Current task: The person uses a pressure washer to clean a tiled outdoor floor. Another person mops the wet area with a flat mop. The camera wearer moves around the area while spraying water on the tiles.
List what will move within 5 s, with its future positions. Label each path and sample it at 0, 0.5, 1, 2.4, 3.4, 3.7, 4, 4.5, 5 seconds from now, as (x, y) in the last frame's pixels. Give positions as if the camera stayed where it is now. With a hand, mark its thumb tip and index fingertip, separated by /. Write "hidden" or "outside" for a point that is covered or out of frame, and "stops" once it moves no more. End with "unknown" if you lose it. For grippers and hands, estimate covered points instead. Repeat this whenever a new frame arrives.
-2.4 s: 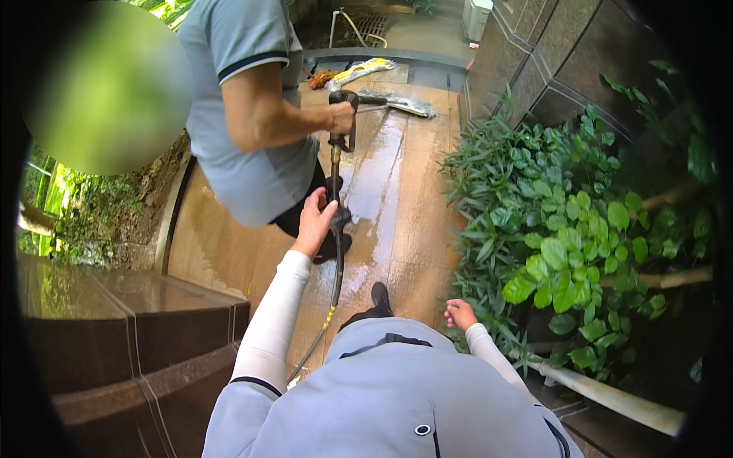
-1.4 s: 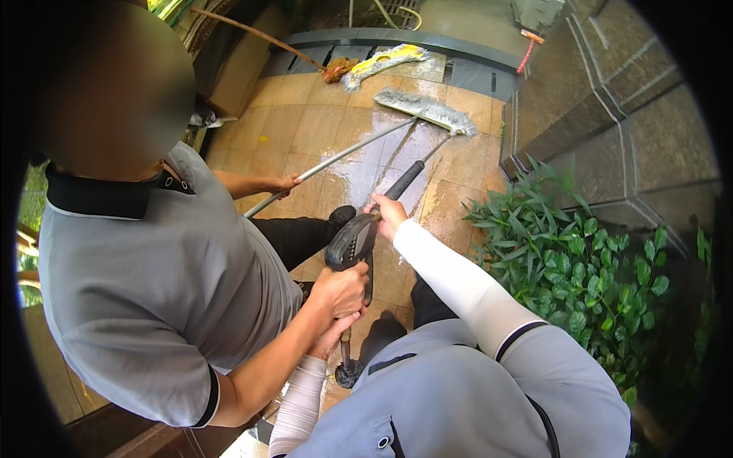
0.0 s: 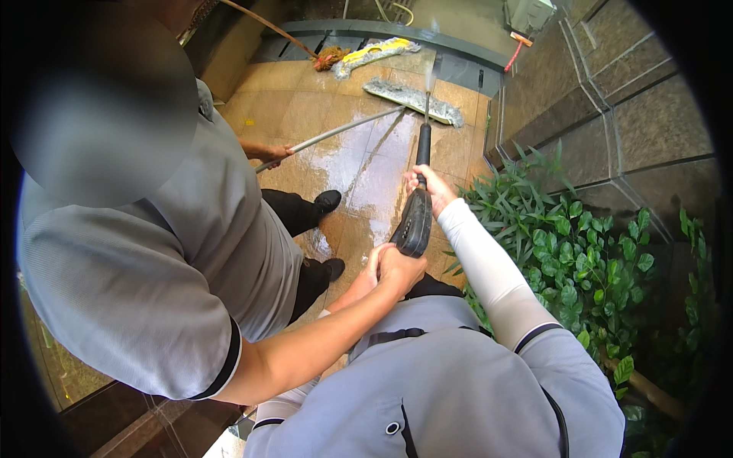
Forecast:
black pressure washer spray gun: (420, 192) (403, 179) (417, 146) (438, 135) (439, 156) (436, 159) (434, 166) (423, 152) (428, 147)
left hand: (401, 247)/(416, 251) (376, 227)/(398, 231) (437, 209)/(418, 192) (436, 198)/(423, 178) (427, 215)/(416, 196) (416, 217)/(407, 198) (415, 227)/(406, 208) (417, 220)/(405, 201) (423, 209)/(410, 189)
right hand: (414, 167)/(415, 173) (394, 158)/(392, 165) (400, 124)/(402, 130) (424, 110)/(426, 115) (433, 137)/(434, 141) (431, 138)/(432, 142) (431, 143)/(431, 147) (414, 127)/(415, 131) (420, 126)/(422, 130)

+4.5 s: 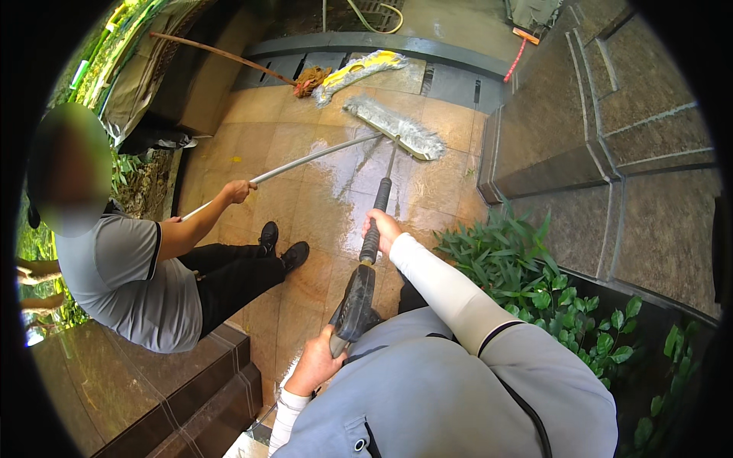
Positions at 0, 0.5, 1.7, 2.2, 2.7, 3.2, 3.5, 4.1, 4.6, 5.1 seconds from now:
black pressure washer spray gun: (368, 259) (374, 250) (340, 208) (345, 206) (313, 194) (309, 191) (307, 191) (317, 197) (322, 204) (327, 207)
left hand: (345, 351)/(337, 330) (350, 342)/(342, 318) (334, 298)/(322, 279) (337, 296)/(326, 275) (293, 277)/(286, 259) (275, 268)/(273, 247) (276, 270)/(273, 249) (285, 276)/(279, 257) (288, 281)/(283, 262) (290, 283)/(285, 263)
right hand: (369, 212)/(369, 216) (376, 207)/(378, 211) (332, 170)/(335, 175) (338, 169)/(340, 174) (314, 161)/(317, 166) (319, 158)/(321, 162) (316, 158)/(318, 162) (324, 163)/(327, 167) (332, 170)/(334, 174) (337, 171)/(339, 176)

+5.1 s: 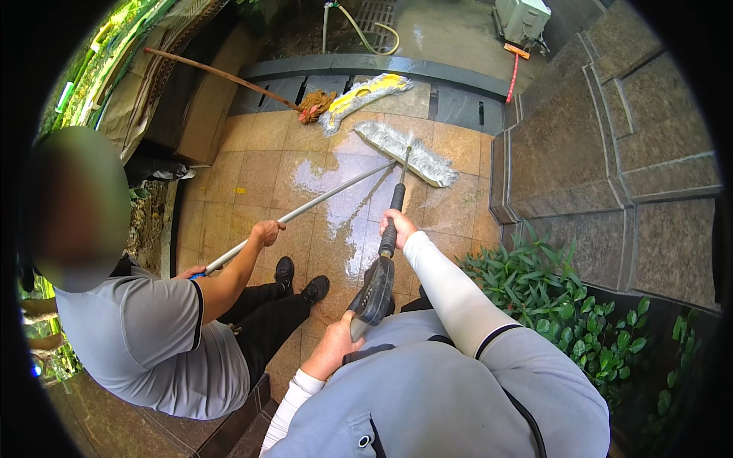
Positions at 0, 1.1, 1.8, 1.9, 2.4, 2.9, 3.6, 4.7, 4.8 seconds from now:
black pressure washer spray gun: (386, 252) (398, 258) (406, 263) (407, 263) (409, 268) (390, 255) (368, 252) (347, 245) (346, 244)
left hand: (365, 336)/(354, 316) (369, 338)/(361, 314) (370, 340)/(366, 317) (371, 339)/(368, 316) (369, 342)/(368, 319) (364, 337)/(357, 314) (355, 338)/(343, 317) (345, 332)/(332, 315) (343, 331)/(330, 314)

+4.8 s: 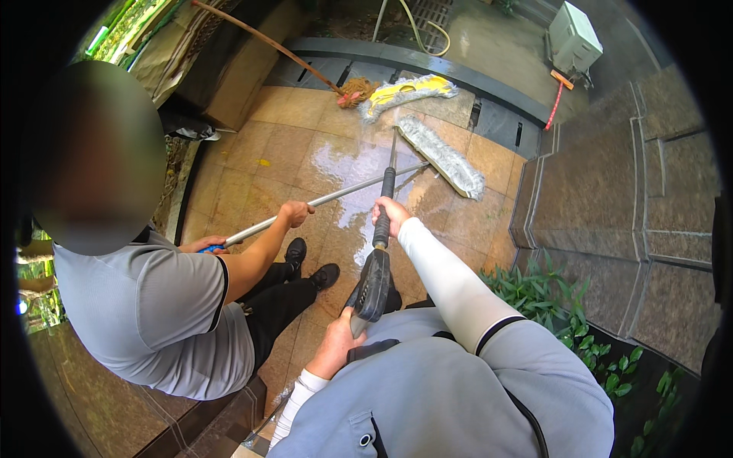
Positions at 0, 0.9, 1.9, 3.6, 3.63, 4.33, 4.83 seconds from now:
black pressure washer spray gun: (380, 243) (387, 242) (404, 255) (441, 299) (443, 300) (443, 311) (422, 301)
left hand: (365, 331)/(354, 312) (366, 327)/(357, 306) (373, 336)/(365, 315) (402, 370)/(401, 347) (404, 372)/(402, 349) (420, 387)/(413, 369) (406, 383)/(396, 364)
right hand: (375, 199)/(378, 204) (387, 198)/(389, 202) (407, 213)/(408, 217) (450, 255)/(448, 259) (451, 257)/(450, 261) (445, 265)/(444, 267) (421, 252)/(421, 254)

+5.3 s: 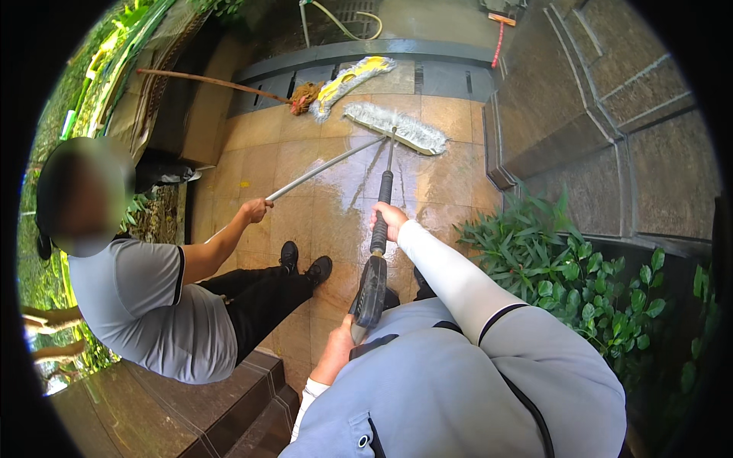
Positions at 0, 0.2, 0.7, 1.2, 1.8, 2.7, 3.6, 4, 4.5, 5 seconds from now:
black pressure washer spray gun: (377, 251) (388, 254) (401, 255) (392, 256) (404, 257) (391, 261) (333, 242) (326, 213) (340, 182) (346, 180)
left hand: (366, 336)/(355, 318) (368, 336)/(359, 316) (376, 336)/(367, 316) (373, 339)/(362, 319) (375, 338)/(367, 317) (369, 345)/(360, 324) (334, 329)/(322, 311) (323, 296)/(312, 278) (337, 257)/(323, 241) (342, 254)/(329, 238)
right hand: (374, 208)/(376, 211) (389, 212)/(391, 215) (403, 212)/(404, 216) (393, 212)/(395, 215) (408, 214)/(409, 218) (395, 215)/(396, 219) (327, 202)/(329, 204) (321, 178)/(324, 181) (332, 155)/(335, 159) (339, 150)/(341, 154)

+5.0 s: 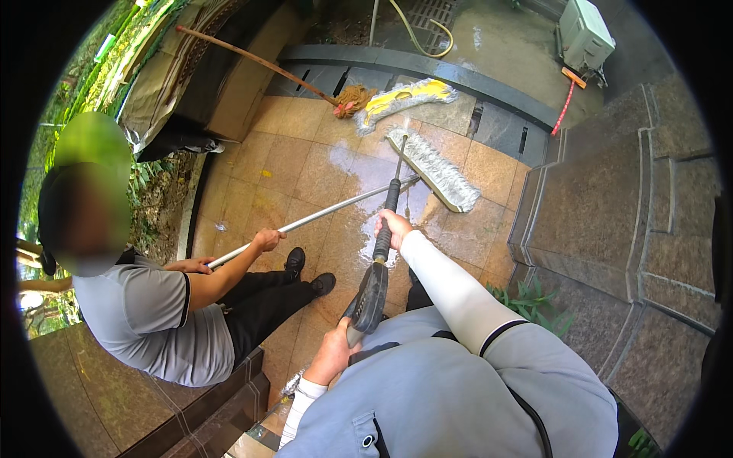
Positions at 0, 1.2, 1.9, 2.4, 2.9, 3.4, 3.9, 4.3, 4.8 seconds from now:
black pressure washer spray gun: (380, 259) (365, 293) (374, 312) (382, 318) (364, 305) (356, 297) (351, 295) (359, 295) (363, 300)
left hand: (361, 343)/(352, 323) (338, 367)/(332, 349) (333, 376)/(331, 356) (335, 380)/(335, 360) (335, 375)/(330, 358) stops
right hand: (379, 211)/(380, 216) (371, 246)/(372, 250) (388, 267)/(388, 271) (401, 275)/(401, 278) (372, 257)/(374, 260) (357, 250)/(358, 253) (350, 247)/(351, 250) (361, 246)/(361, 249) (366, 252)/(368, 255)

